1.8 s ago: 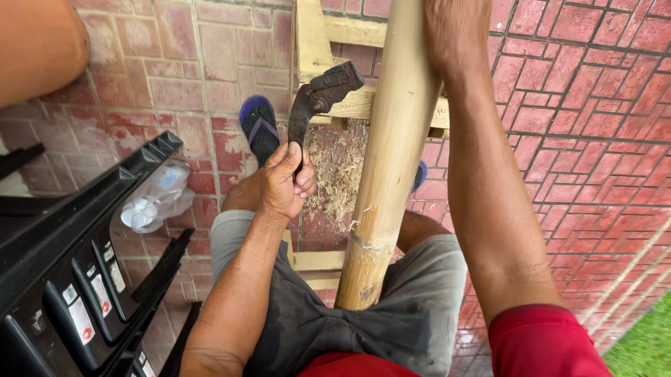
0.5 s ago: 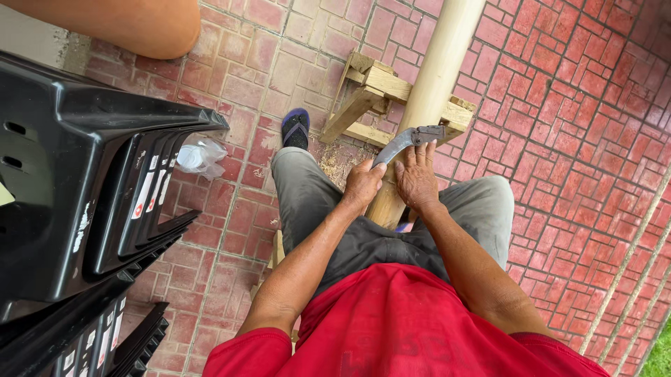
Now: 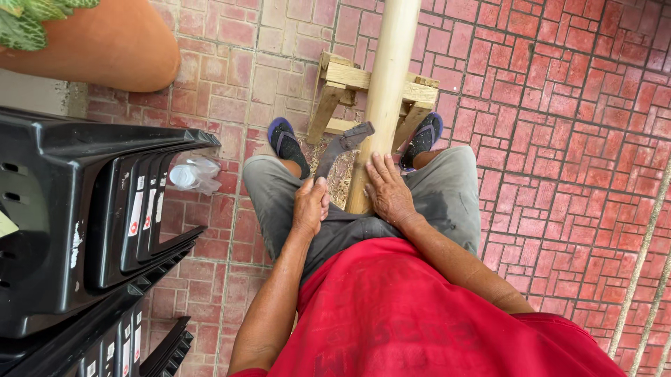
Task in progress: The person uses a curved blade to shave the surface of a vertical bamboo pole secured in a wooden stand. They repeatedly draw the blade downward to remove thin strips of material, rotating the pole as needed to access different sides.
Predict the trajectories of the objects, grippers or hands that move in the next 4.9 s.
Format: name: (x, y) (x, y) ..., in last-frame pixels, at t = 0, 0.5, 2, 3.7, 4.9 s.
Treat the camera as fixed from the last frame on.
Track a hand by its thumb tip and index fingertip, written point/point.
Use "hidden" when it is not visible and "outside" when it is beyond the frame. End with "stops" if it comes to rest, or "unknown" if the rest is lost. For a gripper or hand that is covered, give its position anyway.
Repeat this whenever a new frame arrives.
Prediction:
curved dark metal blade: (333, 150) (320, 146) (325, 144) (370, 46) (346, 86)
thick pale bamboo pole: (384, 103) (384, 103) (384, 103) hidden (403, 120)
left hand: (322, 178)/(325, 189) (313, 176)/(319, 187) (316, 173)/(323, 185) (363, 66)/(368, 82) (339, 116)/(345, 128)
right hand: (369, 185)/(370, 162) (413, 111)/(432, 95) (376, 129)/(395, 99) unknown

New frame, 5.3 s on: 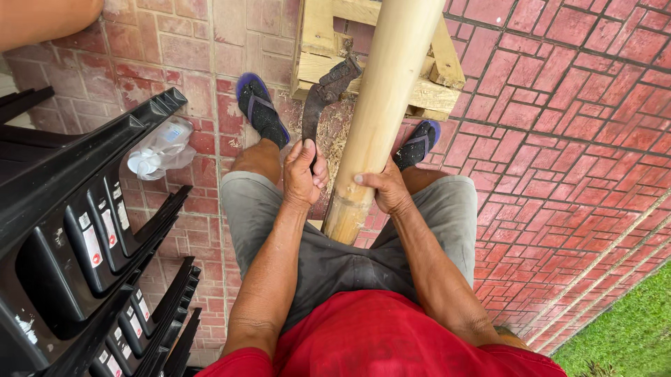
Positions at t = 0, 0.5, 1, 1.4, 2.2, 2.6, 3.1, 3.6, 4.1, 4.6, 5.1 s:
curved dark metal blade: (316, 101) (324, 115) (339, 146) (390, 142) (377, 162) (365, 180) (364, 171) (369, 187) (366, 200) (368, 174) (362, 196)
thick pale bamboo pole: (377, 117) (376, 134) (364, 187) stops
left hand: (307, 143)/(316, 155) (309, 150)/(318, 162) (324, 168)/(325, 179) (362, 147)/(345, 146) (349, 164)/(338, 166) (341, 185)/(331, 176) (344, 180)/(331, 174) (345, 199)/(325, 199) (346, 201)/(328, 203) (343, 199)/(326, 201) (346, 196)/(328, 197)
right hand: (355, 180)/(359, 153) (361, 185)/(357, 156) (378, 189)/(400, 165) (402, 159)/(419, 134) (400, 172)/(407, 161) (384, 191)/(395, 171) (384, 188)/(396, 167) (395, 189)/(397, 178) (381, 193)/(397, 174) (388, 186)/(395, 176) (387, 183)/(395, 178)

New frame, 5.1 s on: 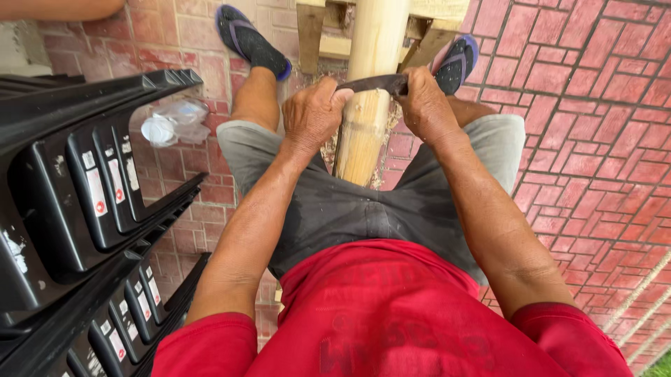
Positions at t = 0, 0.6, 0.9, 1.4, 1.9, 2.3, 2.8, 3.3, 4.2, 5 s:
curved dark metal blade: (371, 83) (374, 86) (375, 91) (380, 46) (380, 75) (377, 77) (382, 89) (383, 73) (383, 82) (378, 78)
left hand: (352, 71)/(332, 80) (354, 80)/(337, 86) (355, 86)/(334, 92) (353, 78)/(336, 88) (354, 81)/(336, 88) (359, 81)/(334, 85) (368, 74)/(347, 73) (364, 82)/(345, 83) (357, 103)/(339, 106) (359, 102)/(343, 103)
right hand: (399, 76)/(407, 62) (402, 75)/(406, 63) (403, 83)/(408, 72) (407, 73)/(412, 57) (399, 82)/(409, 67) (399, 96)/(411, 80) (401, 103)/(416, 83) (399, 105)/(413, 88) (399, 115)/(412, 98) (396, 98)/(407, 83)

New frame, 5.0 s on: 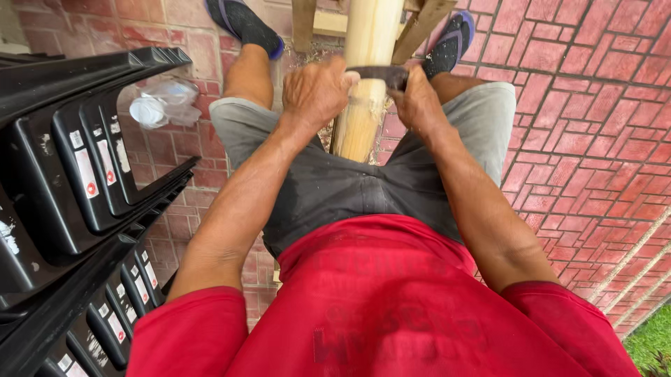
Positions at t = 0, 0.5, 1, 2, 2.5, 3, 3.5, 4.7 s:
curved dark metal blade: (373, 72) (375, 115) (370, 99) (370, 39) outside (366, 60) outside outside
left hand: (355, 95)/(339, 96) (356, 106)/(342, 105) (344, 104)/(329, 110) (345, 43)/(330, 57) outside/(335, 8) (341, 71)/(327, 78) outside (342, 5)/(326, 17)
right hand: (391, 93)/(402, 77) (388, 115)/(399, 94) (394, 117)/(399, 94) (407, 45)/(406, 35) outside (404, 68)/(404, 53) outside (409, 1)/outside

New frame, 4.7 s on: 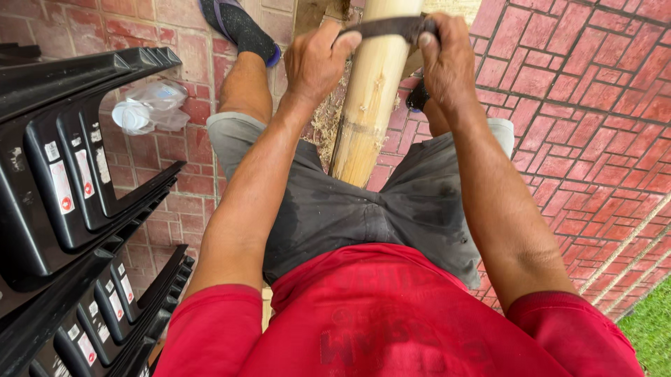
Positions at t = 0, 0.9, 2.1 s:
curved dark metal blade: (387, 26) (392, 51) (390, 15)
left hand: (355, 39)/(338, 48) (367, 61)/(349, 69) (359, 25)/(347, 34)
right hand: (423, 39)/(426, 30) (433, 63)/(436, 51) (431, 34)/(431, 17)

